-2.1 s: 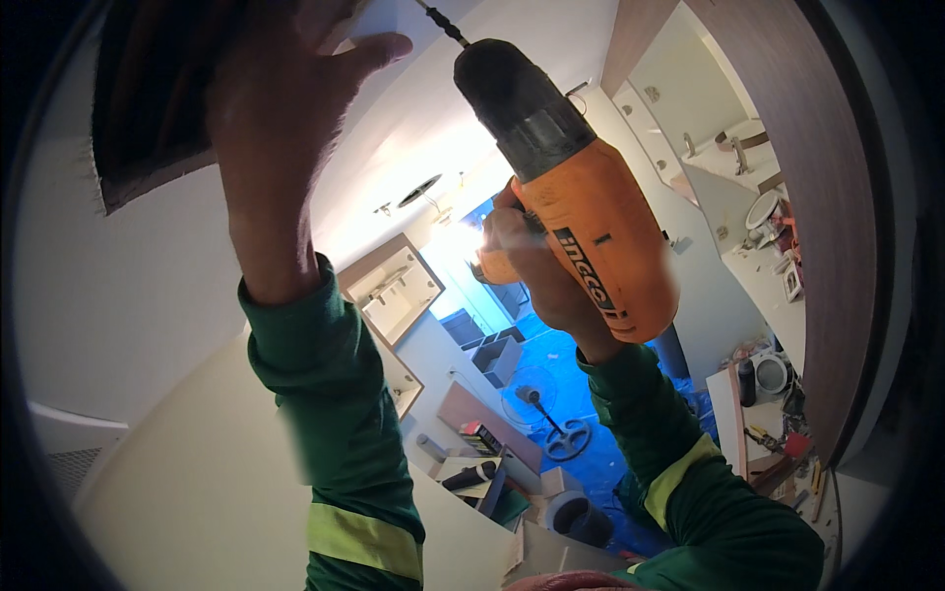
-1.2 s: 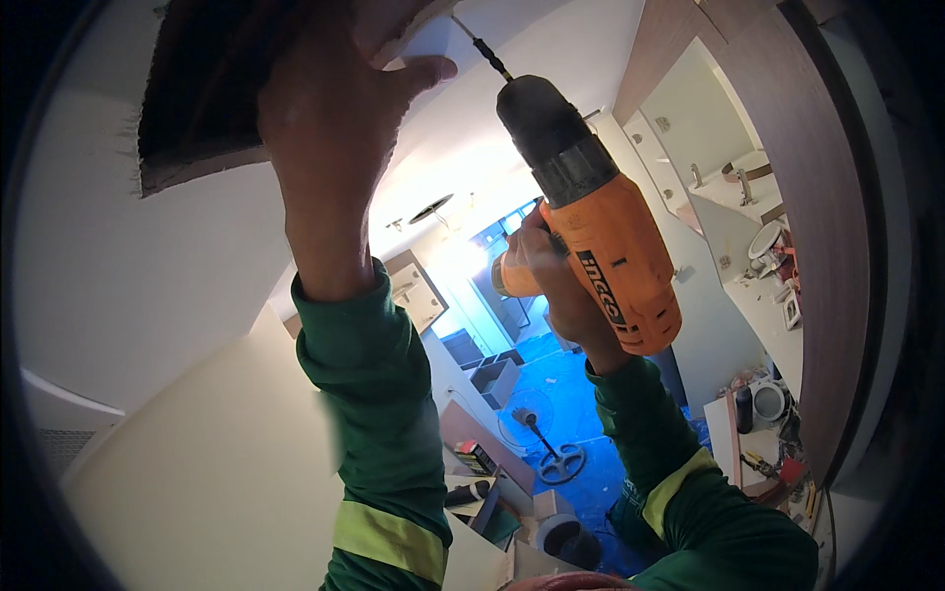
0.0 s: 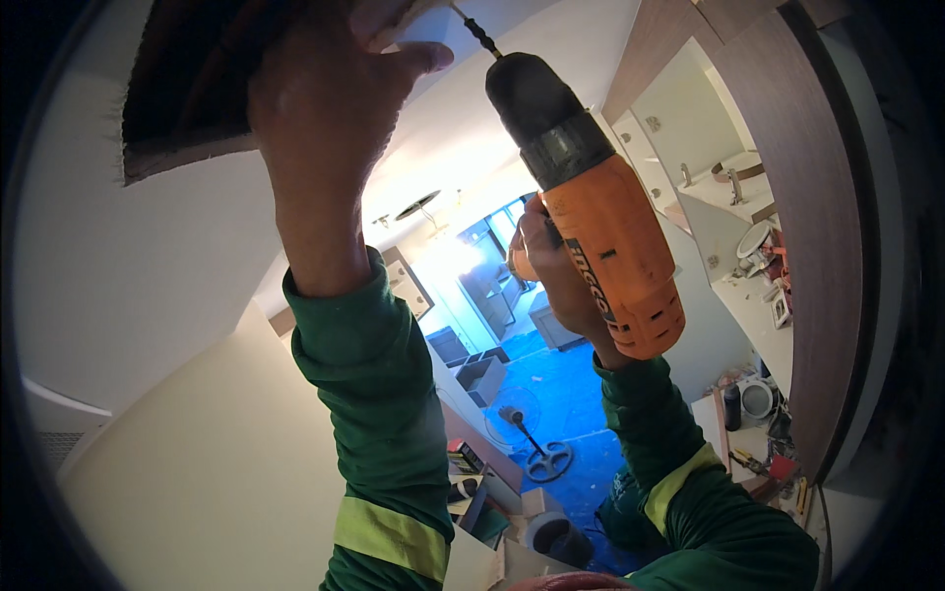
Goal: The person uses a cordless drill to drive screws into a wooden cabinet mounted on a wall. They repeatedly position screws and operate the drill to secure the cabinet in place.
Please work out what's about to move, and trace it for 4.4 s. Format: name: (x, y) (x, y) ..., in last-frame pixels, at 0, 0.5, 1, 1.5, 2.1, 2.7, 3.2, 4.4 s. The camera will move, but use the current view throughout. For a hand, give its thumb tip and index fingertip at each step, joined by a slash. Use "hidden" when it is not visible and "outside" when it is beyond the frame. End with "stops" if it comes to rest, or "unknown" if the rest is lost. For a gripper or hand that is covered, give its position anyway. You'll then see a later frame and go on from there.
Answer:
orange and black cordless drill: (588, 207) (588, 201) (589, 191) (595, 181) (597, 172) (596, 168) (604, 164) (759, 415)
left hand: (461, 49)/outside (467, 52)/outside (457, 53)/outside (443, 59)/outside (426, 53)/outside (433, 59)/(357, 2) (427, 54)/outside (440, 6)/outside
right hand: (521, 223)/(524, 223) (529, 200)/(530, 217) (530, 206)/(535, 222) (542, 208)/(545, 206) (547, 209)/(555, 182) (566, 201)/(569, 151) (565, 208)/(602, 141) (717, 418)/(743, 380)

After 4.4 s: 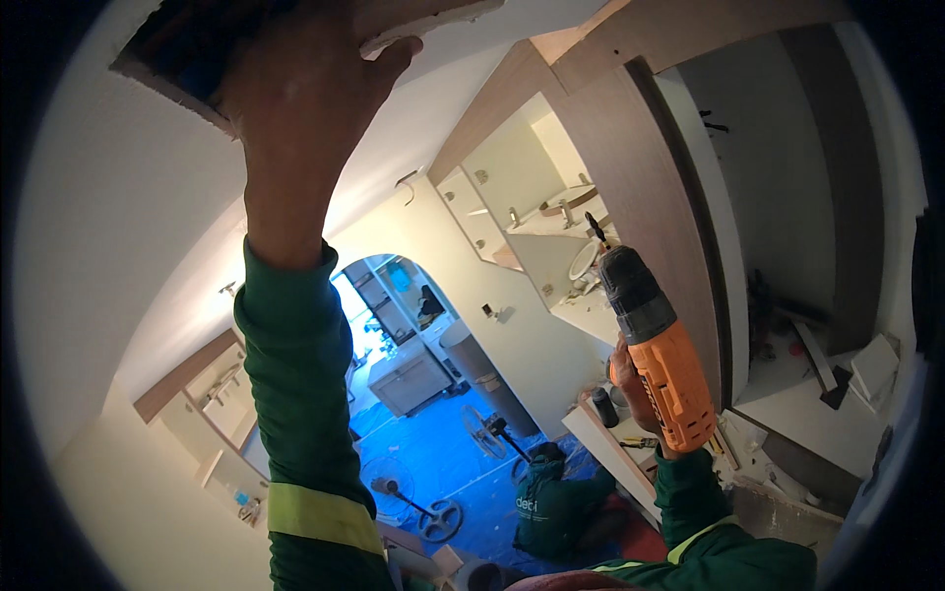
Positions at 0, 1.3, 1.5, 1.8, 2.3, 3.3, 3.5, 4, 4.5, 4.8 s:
orange and black cordless drill: (654, 347) (536, 170) (530, 169) (527, 169) (520, 167) (522, 167) (522, 167) (519, 170) (531, 215) (593, 328)
left hand: (402, 41)/outside (382, 59)/outside (396, 67)/outside (404, 85)/(375, 4) (398, 66)/outside (395, 70)/outside (394, 66)/outside (410, 58)/outside (429, 11)/outside outside
right hand: (620, 364)/(628, 330) (473, 211)/(482, 178) (465, 214)/(472, 180) (473, 223)/(466, 171) (495, 205)/(502, 150) (494, 200)/(504, 156) (490, 199)/(501, 157) (493, 194)/(499, 154) (517, 219)/(518, 195) (587, 317)/(579, 303)

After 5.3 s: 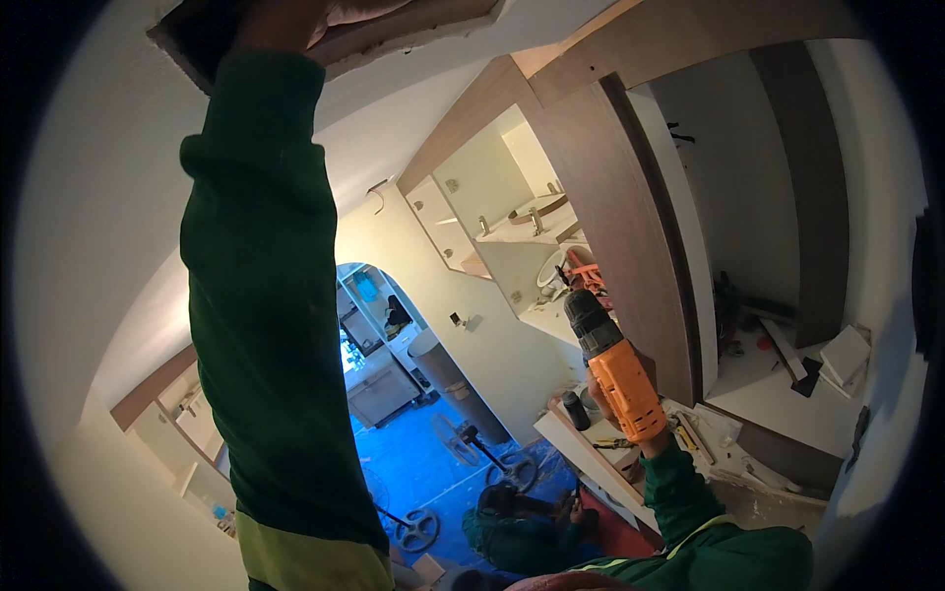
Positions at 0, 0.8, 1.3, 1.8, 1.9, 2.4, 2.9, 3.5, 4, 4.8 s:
orange and black cordless drill: (614, 365) (663, 381) (665, 385) (679, 389) (678, 393) (684, 408) (688, 416) (688, 480) (663, 505) (620, 526)
left hand: outside outside outside (414, 35)/(374, 14) (400, 43)/outside (389, 48)/outside (370, 40)/(365, 5) unknown
right hand: (599, 376)/(596, 363) (634, 399)/(644, 377) (640, 402)/(646, 385) (654, 407)/(659, 400) (652, 411)/(658, 409) (657, 425)/(662, 426) (659, 435)/(668, 425) (663, 497)/(672, 489) (638, 520)/(647, 512) (601, 545)/(612, 521)

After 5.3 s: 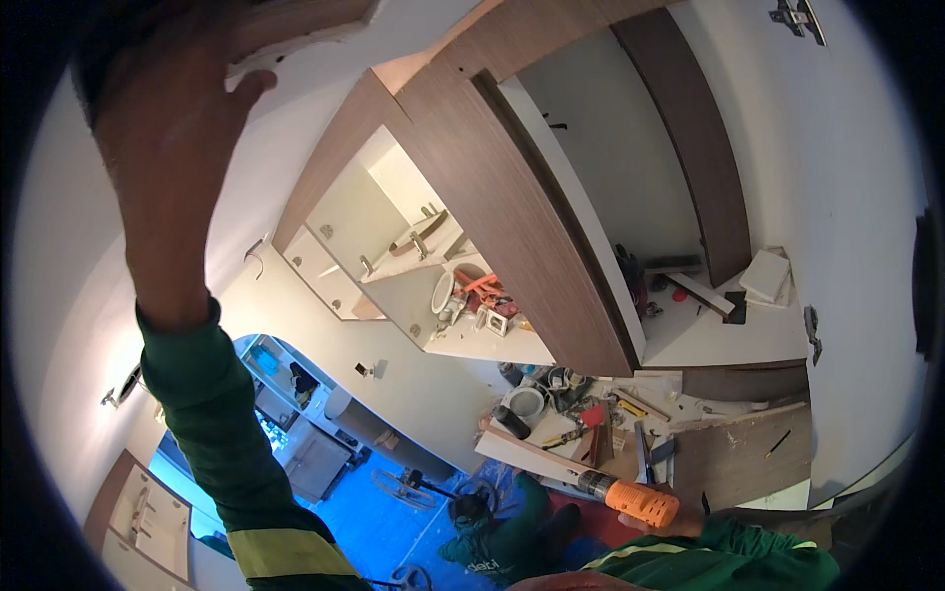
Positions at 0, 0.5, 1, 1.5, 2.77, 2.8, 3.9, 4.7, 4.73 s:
orange and black cordless drill: (631, 498) (660, 488) (722, 482) (719, 428) (544, 348) (541, 344) (451, 344) (363, 258) (363, 256)
thin dark screw: hidden hidden hidden hidden hidden hidden (334, 216) (301, 79) (301, 79)
left hand: (235, 72)/(212, 12) (553, 268)/(553, 225) (695, 329)/(688, 316) (656, 341)/(660, 336) (388, 233)/(415, 241) (380, 223)/(409, 233) (308, 203)/(340, 213) (299, 101)/(309, 105) (298, 101)/(308, 103)
right hand: (619, 520)/(617, 497) (648, 507)/(648, 487) (704, 503)/(710, 486) (703, 452)/(705, 439) (520, 386)/(509, 371) (517, 380)/(504, 365) (414, 383)/(399, 355) (328, 280)/(316, 263) (326, 282)/(315, 263)

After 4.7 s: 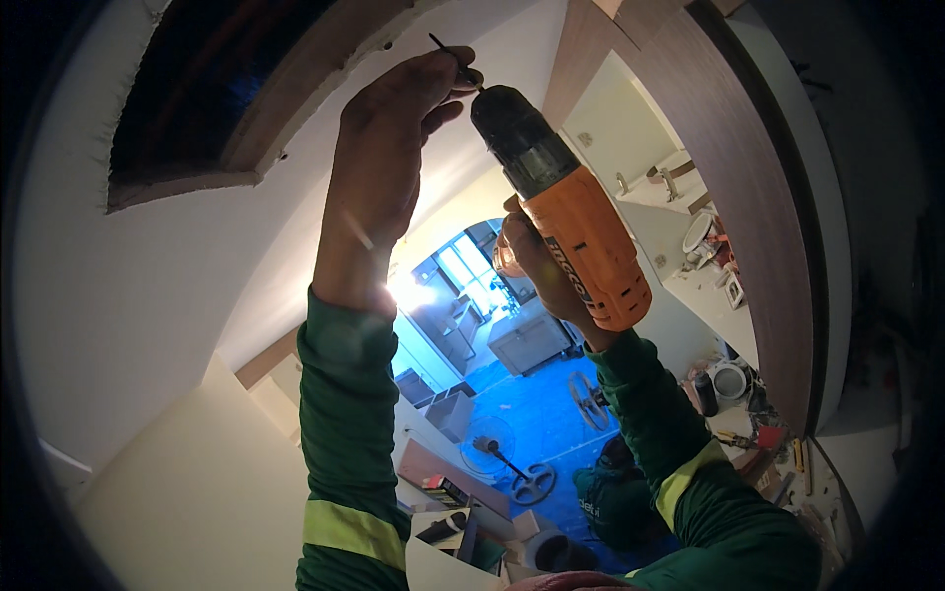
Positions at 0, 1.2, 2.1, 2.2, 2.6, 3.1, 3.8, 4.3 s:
thin dark screw: (439, 43) (433, 29) (429, 33) (430, 32) (430, 31) (425, 32) stops
left hand: (437, 71)/(465, 61) (438, 50)/(457, 51) (386, 82)/(319, 44) (402, 77)/(322, 31) (414, 71)/(321, 12) (414, 75)/(326, 15) (418, 84)/(335, 2) (425, 72)/outside
right hand: (513, 236)/(515, 207) (505, 228)/(504, 210) (493, 226)/(493, 222) (491, 225)/(492, 224) (490, 222)/(491, 227) (485, 220)/(487, 223) (502, 229)/(497, 211) (499, 220)/(500, 220)

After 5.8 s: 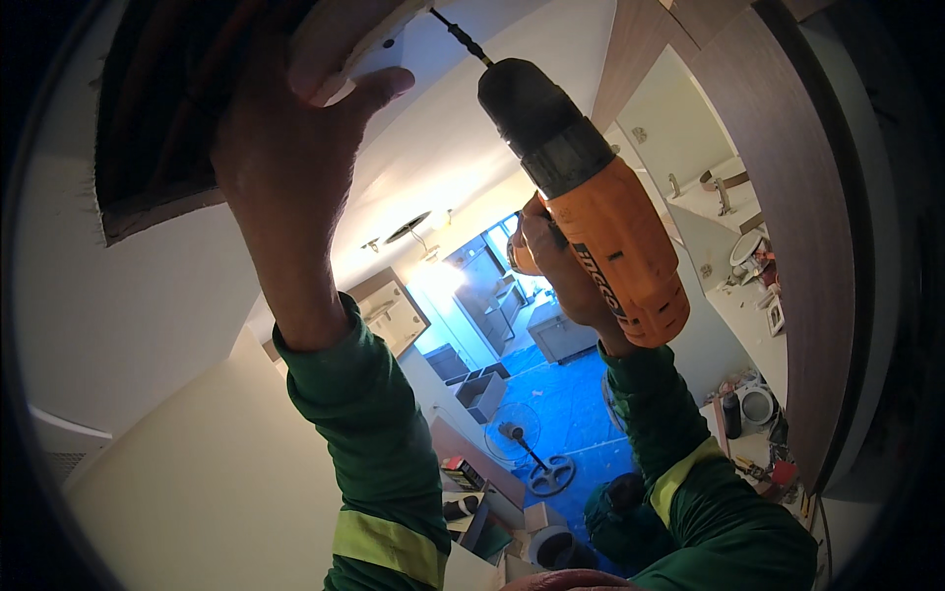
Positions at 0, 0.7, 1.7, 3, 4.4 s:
orange and black cordless drill: (589, 204) (589, 197) (592, 186) (598, 178) (769, 525)
left hand: (425, 86)/(319, 15) (420, 74)/(302, 18) (423, 72)/(324, 18) (409, 88)/(316, 46) (419, 25)/(403, 11)
right hand: (528, 219)/(526, 228) (531, 213)/(523, 219) (549, 208)/(545, 191) (555, 182)/(564, 165) (735, 513)/(758, 489)

